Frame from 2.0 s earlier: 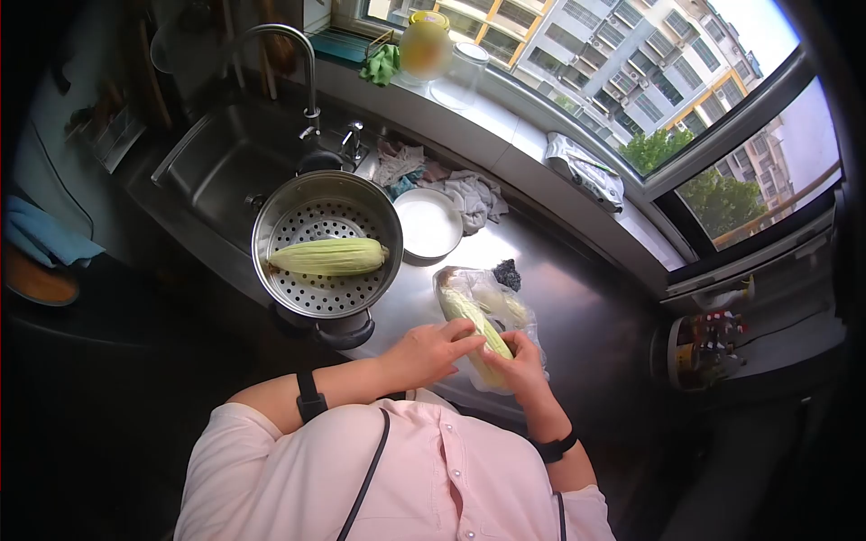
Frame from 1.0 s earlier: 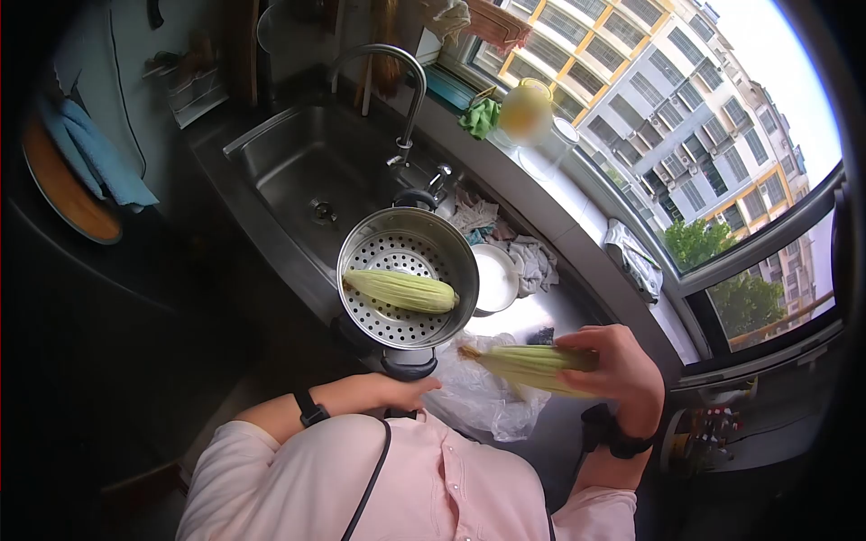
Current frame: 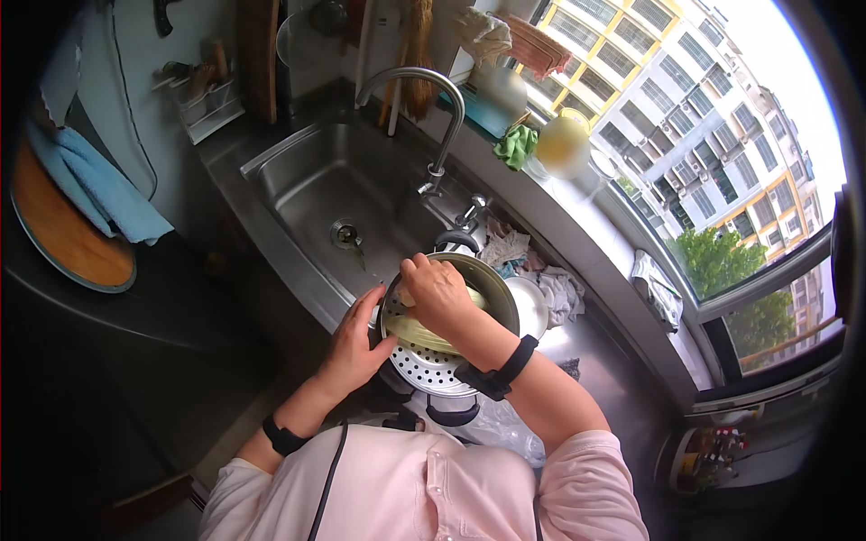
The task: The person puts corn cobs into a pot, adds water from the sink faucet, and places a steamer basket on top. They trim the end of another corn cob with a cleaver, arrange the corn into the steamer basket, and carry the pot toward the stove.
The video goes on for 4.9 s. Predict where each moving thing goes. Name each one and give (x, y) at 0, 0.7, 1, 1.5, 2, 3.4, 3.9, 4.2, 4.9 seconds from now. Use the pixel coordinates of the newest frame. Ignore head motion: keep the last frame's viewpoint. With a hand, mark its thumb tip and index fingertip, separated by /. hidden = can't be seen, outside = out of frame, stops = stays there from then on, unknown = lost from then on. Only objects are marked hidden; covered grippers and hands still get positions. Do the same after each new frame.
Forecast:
corn cob in green husk: (457, 293) (448, 308) stops
corn cob with partly exposed kernels: (533, 395) (533, 395) (533, 395) (524, 388) (539, 399) (431, 281) (447, 292) (422, 353) (444, 312)
clear plastic bag: (503, 426) (503, 426) (503, 426) (531, 418) (525, 416) (576, 406) stops
left hand: (390, 336)/(380, 287) (398, 338)/(400, 295) (511, 464)/(527, 457) (534, 415)/(560, 388) (512, 405)/(523, 384) (379, 367)/(386, 337) (417, 340)/(426, 312) (382, 301)/(398, 295) (426, 316)/(447, 280)
right hand: (418, 302)/(413, 277) (571, 395)/(564, 402) (541, 440)/(539, 438) (547, 415)/(550, 405) (559, 421)/(570, 406) (455, 311)/(454, 272) (469, 321)/(470, 276) (447, 374)/(436, 340) (435, 348)/(476, 305)

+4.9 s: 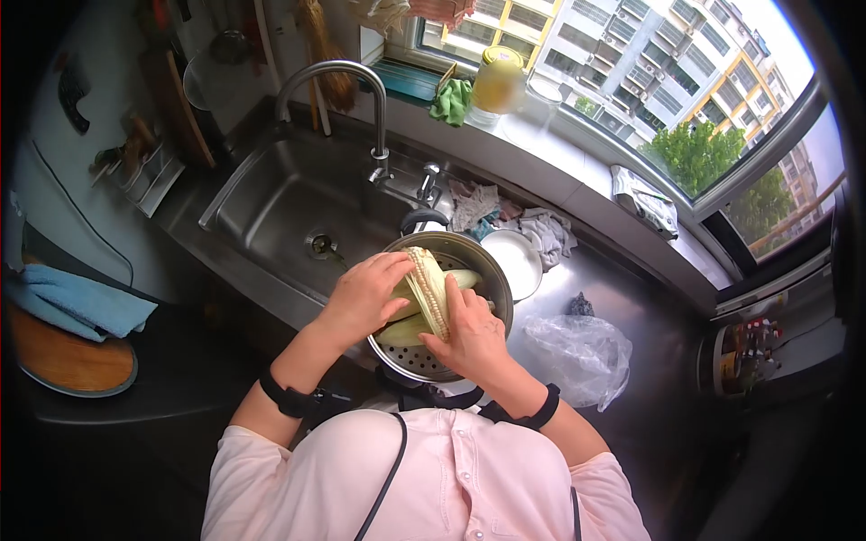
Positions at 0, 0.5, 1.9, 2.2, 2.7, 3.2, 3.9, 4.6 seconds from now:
corn cob in green husk: (410, 330) (445, 316) (431, 315) stops
corn cob with partly exposed kernels: (430, 292) (483, 273) (429, 336) (428, 339) (446, 332) (446, 336) (448, 335) (479, 327)
left hand: (405, 306)/(413, 264) (417, 336)/(426, 310) (419, 309)/(421, 276) (408, 355)/(416, 323) (425, 359)/(423, 322) (458, 309)/(466, 296) (472, 304)/(477, 299) (485, 342)/(496, 305)
right hand: (426, 335)/(453, 279) (478, 314)/(501, 267) (468, 345)/(447, 316) (463, 353)/(433, 327) (475, 348)/(458, 306) (492, 344)/(464, 315) (492, 343)/(474, 312) (502, 336)/(502, 314)

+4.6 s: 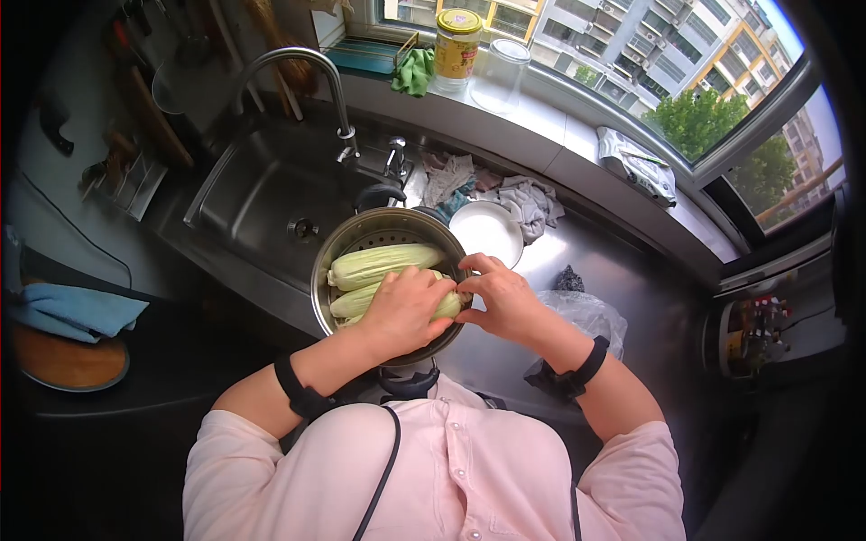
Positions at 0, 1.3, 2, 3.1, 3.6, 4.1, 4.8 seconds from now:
corn cob with partly exposed kernels: (433, 308) (490, 401) (437, 428) (442, 435) (445, 435) (448, 420) (485, 414)
left hand: (443, 324)/(453, 285) (492, 427)/(499, 410) (444, 444)/(445, 444) (451, 451)/(452, 453) (453, 451)/(455, 454) (445, 451)/(444, 434) (471, 433)/(463, 416)
right hand: (462, 318)/(461, 293) (499, 371)/(486, 370) (438, 391)/(443, 398) (442, 402)/(449, 406) (442, 405)/(451, 407) (472, 395)/(451, 393) (529, 390)/(495, 384)

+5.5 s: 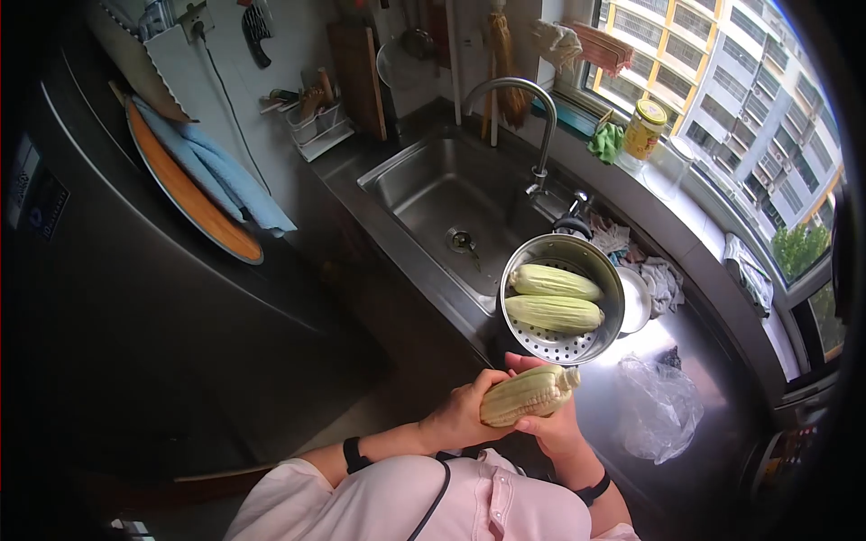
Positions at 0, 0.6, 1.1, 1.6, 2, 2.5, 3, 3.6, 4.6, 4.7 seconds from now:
corn cob with partly exposed kernels: (525, 395) (652, 298) (626, 263) (593, 222) (560, 188) (677, 462) (632, 460) (643, 406) (687, 427) (689, 425)
steel cleaver with green handle: (281, 100) (281, 100) (293, 73) (315, 30) outside (733, 401) (715, 411) (656, 407) (702, 430) (703, 425)
left hand: (516, 429)/(510, 381) (303, 129)/(293, 126) unknown
right hand: (519, 422)/(530, 358) (684, 287)/(665, 260) unknown

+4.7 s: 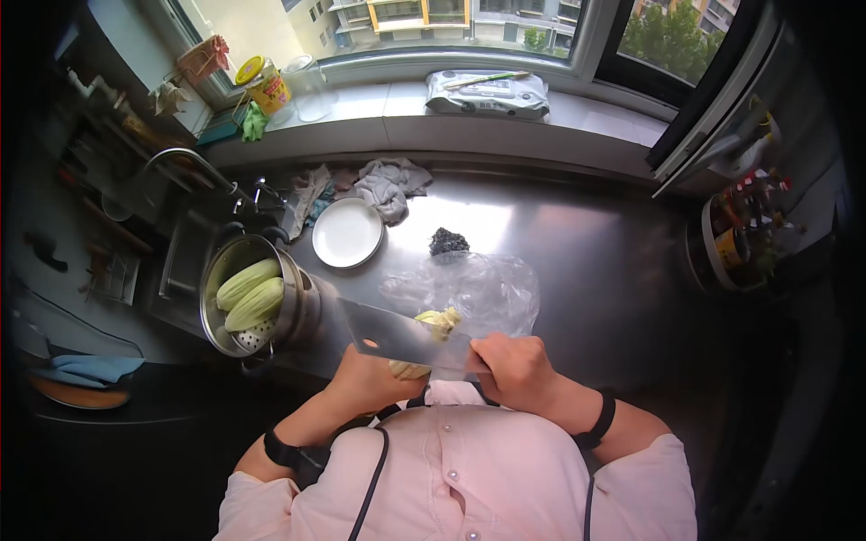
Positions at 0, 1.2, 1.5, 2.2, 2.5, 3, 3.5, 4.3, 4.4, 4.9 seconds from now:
corn cob with partly exposed kernels: (426, 334) (435, 303) (432, 316) (336, 334) (251, 307) (267, 312) (264, 308) (267, 313) (259, 320) (271, 321)
steel cleaver with green handle: (410, 338) (490, 236) (540, 214) (482, 260) (453, 292) (432, 290) (416, 293) stops
left hand: (422, 376)/(423, 345) (440, 325)/(427, 292) (440, 337)/(429, 299) (333, 354)/(311, 312) (246, 328)/(229, 297) (272, 330)/(256, 288) (260, 327)/(248, 287) (258, 333)/(253, 292) (252, 326)/(243, 281) (195, 303)/(190, 286)
right hand: (483, 358)/(481, 357) (490, 286)/(489, 294) (491, 285)/(510, 266) (497, 298)/(508, 292) (487, 319)/(493, 308) (464, 313)/(458, 292) (267, 310)/(261, 302) (273, 317)/(269, 310) (262, 321)/(261, 313) (322, 314)/(332, 306)

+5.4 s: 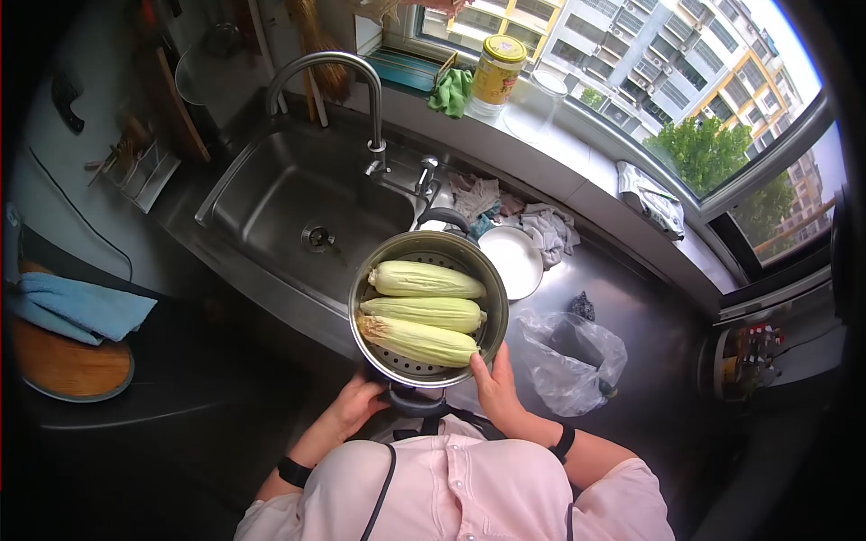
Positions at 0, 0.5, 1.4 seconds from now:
steel pot with steamer basket: (428, 310) (428, 310) (600, 469)
corn cob in green husk: (422, 314) (424, 310) (603, 485)
corn cob in green husk: (426, 281) (432, 280) (609, 455)
corn cob with partly exposed kernels: (419, 341) (413, 341) (571, 471)
left hand: (385, 381)/(385, 356) (388, 378)/(390, 359) (599, 434)/(602, 430)
right hand: (482, 353)/(491, 328) (492, 212)/(458, 233) (665, 478)/(653, 462)

